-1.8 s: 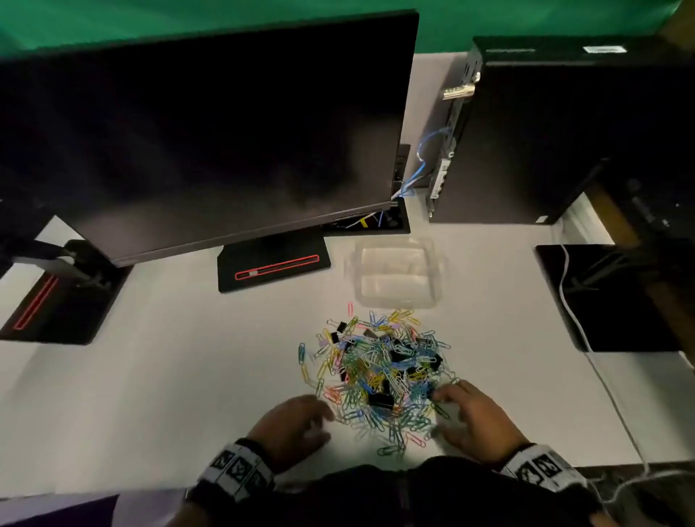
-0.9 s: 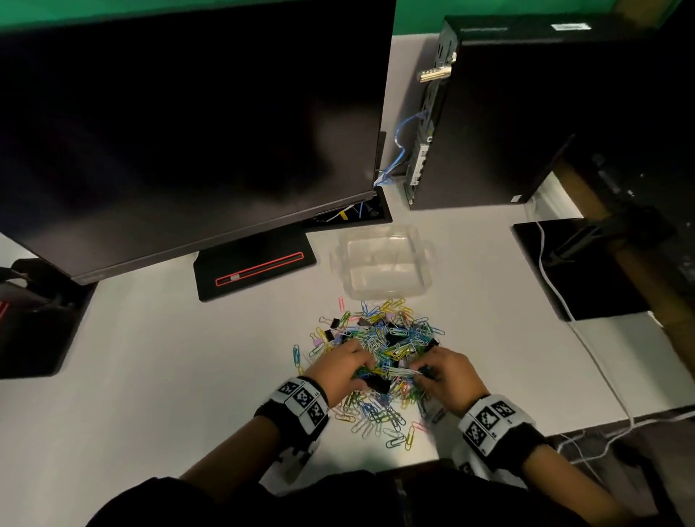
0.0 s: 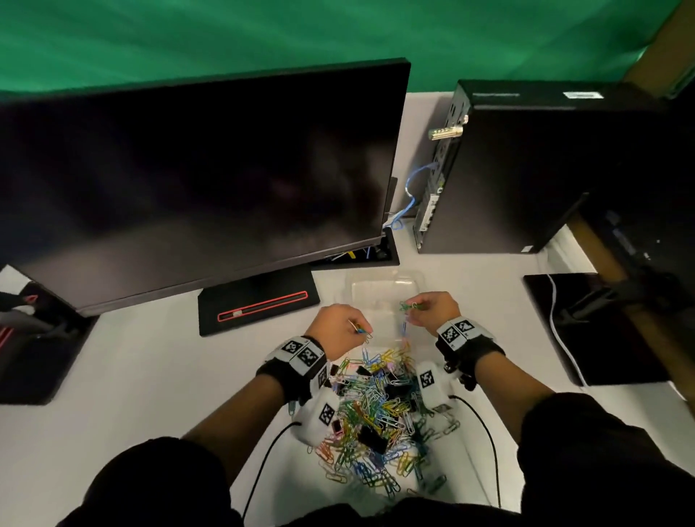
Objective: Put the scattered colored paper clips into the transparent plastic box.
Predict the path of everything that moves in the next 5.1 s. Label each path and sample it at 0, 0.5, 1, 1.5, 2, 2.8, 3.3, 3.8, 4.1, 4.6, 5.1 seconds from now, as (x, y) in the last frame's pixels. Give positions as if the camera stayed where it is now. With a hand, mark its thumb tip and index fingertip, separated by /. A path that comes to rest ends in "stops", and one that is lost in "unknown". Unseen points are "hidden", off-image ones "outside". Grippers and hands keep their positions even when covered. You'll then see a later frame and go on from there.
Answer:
bunch of blue and green paper clips: (359, 329) (377, 319) (379, 322) (380, 326) (380, 326) (380, 326) (380, 326) hidden hidden hidden hidden
bunch of blue and pink paper clips: hidden hidden hidden hidden hidden hidden (380, 419) (382, 319) (381, 321) hidden hidden
bunch of green paper clips: hidden hidden hidden hidden hidden hidden hidden (424, 437) (418, 402) (402, 319) (402, 321)
large black binder clip: (371, 439) (371, 439) (371, 439) (371, 439) (371, 439) (390, 420) (385, 417) (377, 413) stops
left hand: (364, 334)/(368, 333) (372, 319)/(382, 311) (409, 335)/(412, 334) (373, 310)/(386, 304) (368, 459)/(367, 429) (368, 457)/(389, 449) (379, 421)/(386, 417) (374, 323)/(382, 315) (365, 309)/(382, 304) (337, 332)/(354, 317) (316, 428)/(318, 360)
right hand: (405, 318)/(403, 309) (415, 319)/(405, 310) (442, 337)/(433, 328) (441, 437)/(437, 409) (427, 503)/(419, 436) (420, 457)/(416, 450) (414, 467)/(411, 425) (426, 446)/(419, 444) (426, 414)/(422, 409) (410, 331)/(408, 323) (423, 338)/(412, 334)

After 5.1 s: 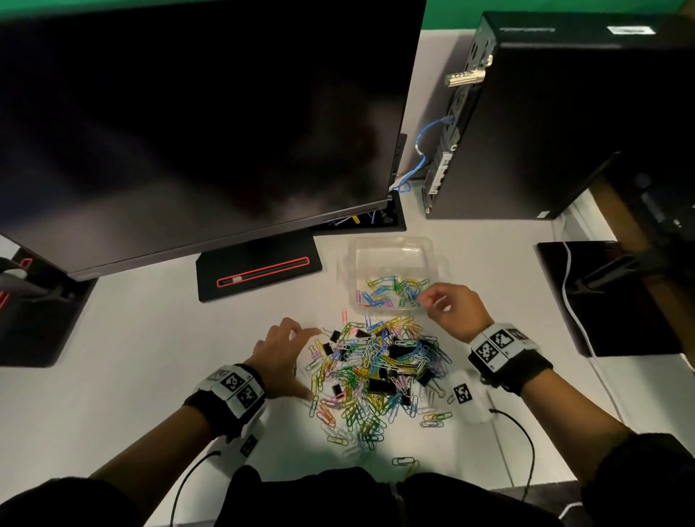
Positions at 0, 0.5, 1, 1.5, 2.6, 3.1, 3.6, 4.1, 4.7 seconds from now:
bunch of pink and mixed paper clips: hidden hidden hidden (349, 404) (367, 328) (385, 291) (373, 293) hidden hidden
bunch of green and mixed paper clips: hidden hidden hidden (370, 407) (412, 354) (407, 286) (401, 286) hidden hidden
left hand: (317, 393)/(319, 328) (318, 425)/(321, 368) (334, 443)/(337, 381) (352, 420)/(356, 389) (367, 323)/(369, 311) (373, 288)/(382, 278) (344, 307)/(359, 297) (321, 410)/(329, 382) (335, 426)/(352, 384)
right hand: (428, 308)/(417, 303) (427, 434)/(427, 390) (367, 453)/(376, 384) (374, 420)/(369, 404) (404, 364)/(399, 358) (421, 286)/(414, 279) (427, 292)/(413, 275) (399, 391)/(392, 391) (414, 440)/(413, 400)

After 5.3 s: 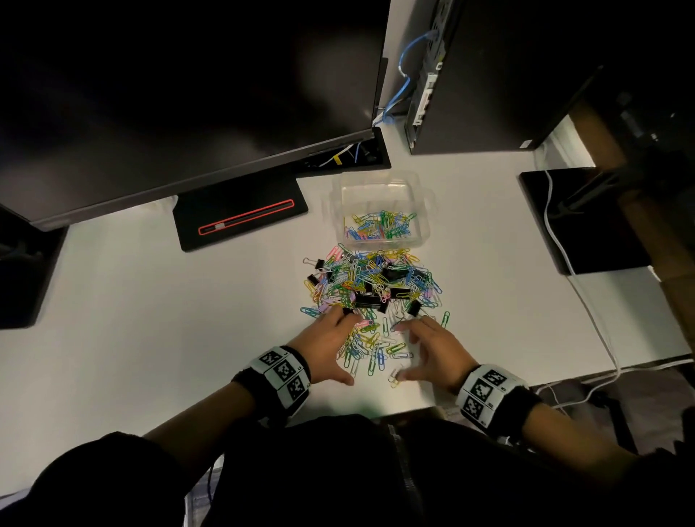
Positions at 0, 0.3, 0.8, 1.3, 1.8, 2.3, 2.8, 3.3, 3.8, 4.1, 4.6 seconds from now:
bunch of yellow and green paper clips: hidden hidden (373, 339) (401, 293) (394, 221) (398, 217) hidden hidden hidden hidden hidden
bunch of colored paper clips: hidden hidden (354, 341) (351, 320) (341, 292) (362, 222) (373, 223) hidden hidden hidden hidden
large black binder clip: (368, 301) (368, 301) (368, 301) (368, 301) (368, 301) (368, 301) (368, 301) (372, 301) (374, 309) (363, 301) (289, 293)
left hand: (358, 382)/(361, 313) (362, 352)/(367, 317) (363, 354)/(364, 322) (354, 320)/(356, 320) (342, 294)/(344, 294) (362, 218)/(365, 216) (352, 223)/(365, 214) (377, 312)/(378, 293) (379, 315)/(380, 299) (373, 310)/(367, 295) (299, 295)/(290, 288)
right hand: (396, 378)/(392, 327) (372, 342)/(371, 315) (367, 350)/(367, 333) (391, 302)/(387, 294) (407, 221)/(392, 214) (386, 242)/(390, 245) (419, 254)/(406, 245) (401, 307)/(399, 290) (407, 306)/(406, 301) (409, 294)/(407, 294) (378, 270)/(362, 269)

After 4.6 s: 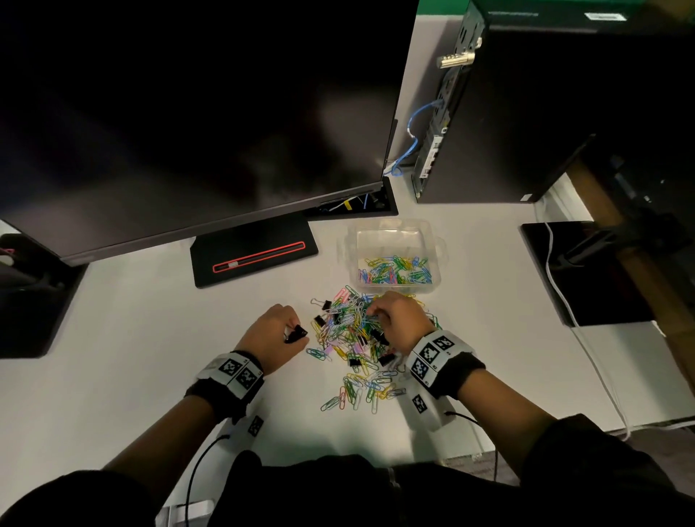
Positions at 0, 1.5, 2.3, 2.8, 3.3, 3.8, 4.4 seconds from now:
bunch of yellow and mixed paper clips: hidden (409, 275) (416, 260) hidden hidden hidden hidden
bunch of colored paper clips: hidden hidden hidden (360, 287) (381, 262) hidden hidden
left hand: (306, 336)/(297, 329) (351, 336)/(359, 323) (348, 319)/(357, 312) (367, 288)/(368, 290) (372, 260)/(382, 258) (375, 293)/(385, 287) (383, 338)/(376, 307)
right hand: (384, 314)/(368, 312) (409, 272)/(402, 271) (418, 271)/(414, 259) (404, 275)/(390, 278) (419, 263)/(411, 260) (429, 344)/(433, 323) (422, 343)/(415, 328)

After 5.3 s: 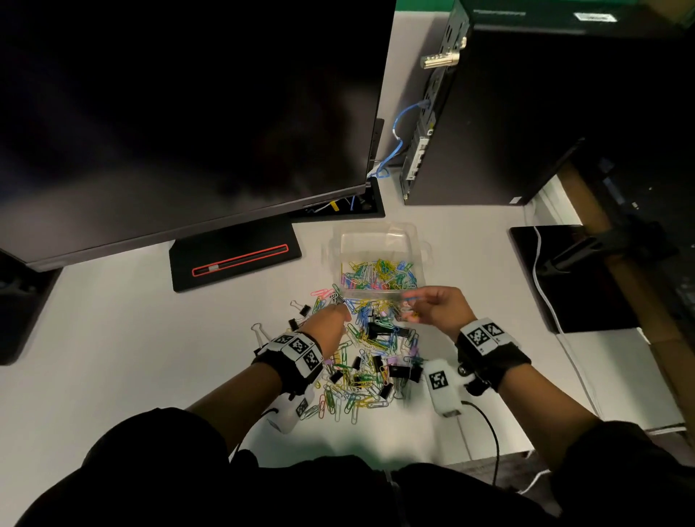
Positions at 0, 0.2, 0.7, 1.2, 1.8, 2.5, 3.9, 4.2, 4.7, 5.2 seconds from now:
bunch of blue paper clips: (406, 308) (405, 274) (399, 271) hidden hidden hidden hidden hidden hidden hidden
bunch of colored paper clips: hidden hidden (337, 314) (364, 272) hidden hidden hidden hidden hidden hidden
bunch of colored paper clips: hidden hidden hidden hidden hidden hidden (372, 318) (387, 274) (397, 271) hidden
bunch of colored paper clips: hidden hidden hidden hidden hidden hidden (336, 338) (343, 314) (360, 269) hidden
left hand: (335, 325)/(347, 317) (336, 317)/(346, 320) (337, 302)/(347, 303) (361, 253)/(365, 258) (308, 344)/(319, 328) (328, 350)/(342, 329) (325, 336)/(331, 335) (337, 315)/(342, 314) (351, 271)/(364, 269) (349, 263)/(370, 259)
right hand: (412, 305)/(404, 299) (410, 280)/(401, 275) (411, 270)/(400, 259) (408, 324)/(399, 308) (367, 344)/(345, 325) (367, 348)/(351, 338) (368, 325)/(368, 318) (384, 275)/(386, 272) (411, 268)/(401, 265) (377, 287)/(367, 282)

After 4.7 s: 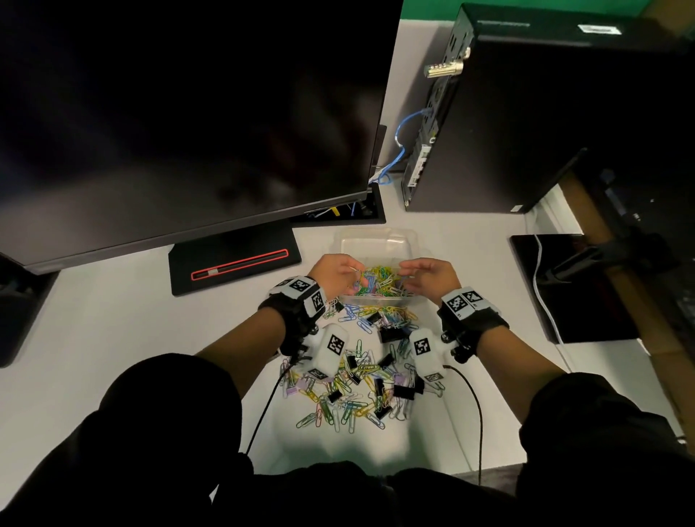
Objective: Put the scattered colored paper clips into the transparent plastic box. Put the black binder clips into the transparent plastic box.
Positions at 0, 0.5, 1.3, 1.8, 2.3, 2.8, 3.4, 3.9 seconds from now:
small black binder clip: hidden hidden (339, 306) (332, 318) (332, 322) (336, 313) (297, 298) (288, 306)
left hand: (351, 277)/(364, 276) (349, 270)/(371, 265) (333, 326)/(337, 285) (320, 327)/(320, 308) (338, 334)/(331, 307) (341, 316)/(337, 305) (303, 301)/(295, 292) (294, 331)/(295, 316)
right hand: (411, 276)/(401, 272) (377, 294)/(366, 289) (359, 339)/(345, 313) (366, 339)/(347, 315) (361, 342)/(353, 324) (363, 351)/(360, 319) (358, 330)/(337, 310) (319, 347)/(309, 330)

